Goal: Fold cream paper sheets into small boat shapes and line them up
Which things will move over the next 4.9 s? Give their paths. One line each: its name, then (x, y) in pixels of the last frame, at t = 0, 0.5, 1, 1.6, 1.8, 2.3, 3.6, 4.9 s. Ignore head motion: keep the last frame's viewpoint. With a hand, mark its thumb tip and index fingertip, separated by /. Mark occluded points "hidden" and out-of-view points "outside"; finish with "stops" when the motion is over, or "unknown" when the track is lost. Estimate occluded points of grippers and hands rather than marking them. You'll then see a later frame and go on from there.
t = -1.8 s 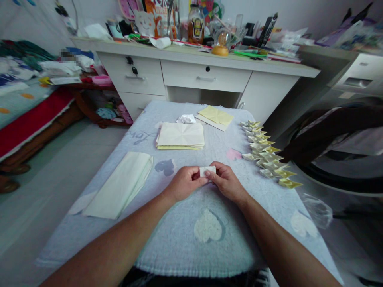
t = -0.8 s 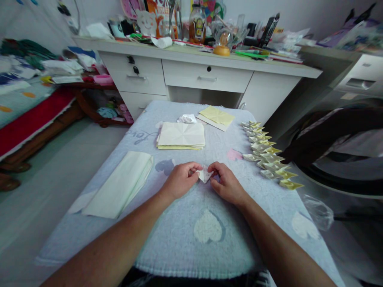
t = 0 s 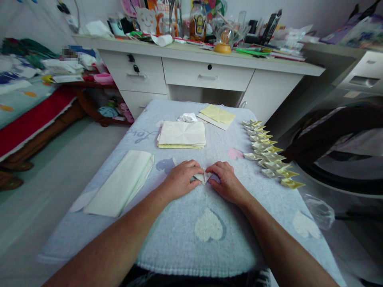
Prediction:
left hand: (200, 182)/(205, 176) (200, 182)/(202, 181) (198, 175)/(199, 179) (199, 175)/(197, 178) (199, 175)/(196, 178) (196, 172)/(195, 175) (196, 172)/(202, 171) (203, 175)/(207, 173)
right hand: (212, 180)/(205, 174) (211, 182)/(207, 181) (210, 176)/(209, 179) stops

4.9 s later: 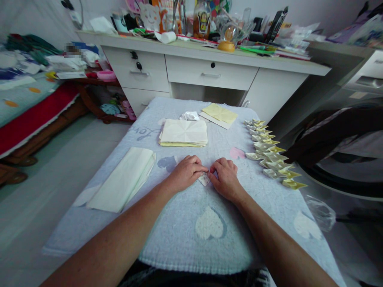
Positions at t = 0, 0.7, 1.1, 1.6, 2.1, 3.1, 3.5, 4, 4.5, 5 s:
small folded cream paper: (204, 179) (204, 178) (204, 178) (205, 177) (204, 176) (205, 171) stops
left hand: (204, 173)/(209, 172) (203, 173)/(208, 169) (202, 173)/(205, 167) (201, 173)/(205, 168) (202, 173)/(206, 170) (205, 170)/(207, 162) (205, 172)/(207, 164) (204, 173)/(206, 173) (204, 170)/(203, 171) (204, 170)/(201, 162)

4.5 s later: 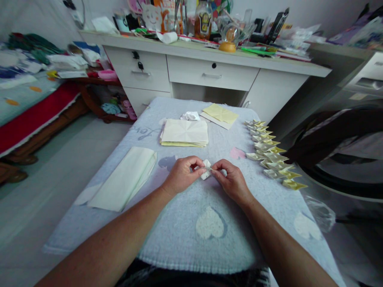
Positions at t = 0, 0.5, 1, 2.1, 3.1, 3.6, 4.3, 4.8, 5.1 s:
left hand: (205, 170)/(204, 170) (205, 169)/(202, 162) (206, 169)/(204, 172) (208, 169)/(204, 172) (208, 168)/(204, 168) (204, 172)/(206, 174) (201, 177)/(203, 177) (205, 177)/(204, 180) (202, 175)/(204, 177)
right hand: (212, 170)/(213, 173) (212, 170)/(213, 168) (211, 170)/(212, 176) (211, 173)/(213, 179) (208, 173)/(210, 173) (216, 176)/(212, 172) (216, 177)/(209, 175) (213, 176)/(206, 177) (212, 175)/(209, 175)

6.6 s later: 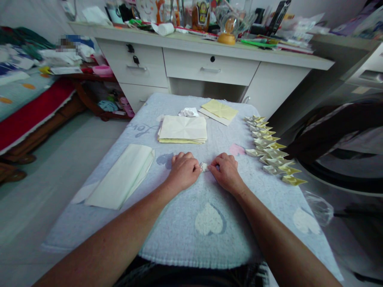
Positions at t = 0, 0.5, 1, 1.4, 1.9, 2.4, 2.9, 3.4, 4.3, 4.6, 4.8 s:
left hand: (201, 169)/(197, 173) (201, 168)/(197, 172) (201, 169)/(199, 166) (203, 169)/(202, 166) (205, 164)/(206, 162) (207, 166)/(206, 166) (209, 168)/(207, 168) (209, 167)/(207, 168) (208, 169)/(208, 169) stops

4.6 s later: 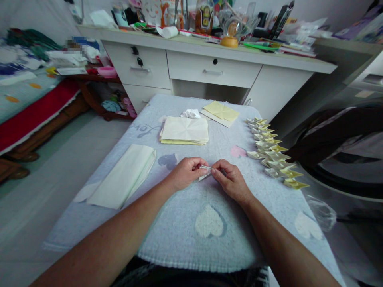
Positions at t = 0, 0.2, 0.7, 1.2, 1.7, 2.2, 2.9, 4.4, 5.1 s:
left hand: (209, 172)/(209, 171) (209, 172)/(209, 171) (209, 168)/(204, 168) (207, 164)/(203, 168) (204, 160)/(204, 165) (207, 164)/(204, 168) (210, 171)/(204, 161) (211, 174)/(207, 167) (208, 169)/(206, 165)
right hand: (211, 170)/(212, 175) (212, 169)/(213, 175) (207, 172)/(210, 179) (205, 175)/(209, 181) (206, 175)/(210, 181) (208, 173)/(210, 179) (209, 170)/(210, 176) (209, 169)/(213, 171) (213, 171)/(210, 165)

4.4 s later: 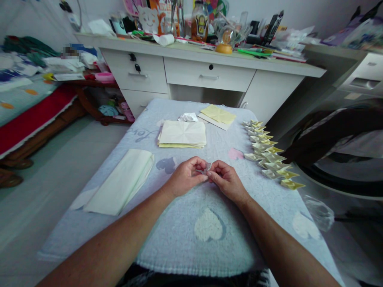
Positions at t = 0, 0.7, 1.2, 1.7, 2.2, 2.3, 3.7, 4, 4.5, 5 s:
small folded cream paper: (207, 169) (206, 171) (203, 165) (204, 170) (205, 171) (206, 172) (207, 174) (206, 178) (204, 179) (201, 180)
left hand: (208, 177)/(204, 170) (206, 172)/(203, 168) (207, 171)/(202, 162) (208, 176)/(205, 166) (210, 175)/(206, 175) (210, 175)/(205, 176) (208, 174)/(205, 174) (205, 174)/(206, 172) (200, 175)/(203, 177) (198, 182)/(204, 180)
right hand: (207, 172)/(210, 174) (211, 173)/(208, 168) (212, 176)/(204, 170) (207, 173)/(209, 174) (207, 173)/(210, 176) (207, 173)/(210, 176) (208, 172)/(213, 169) (209, 174)/(210, 175) (207, 184)/(206, 178) (204, 183)/(203, 181)

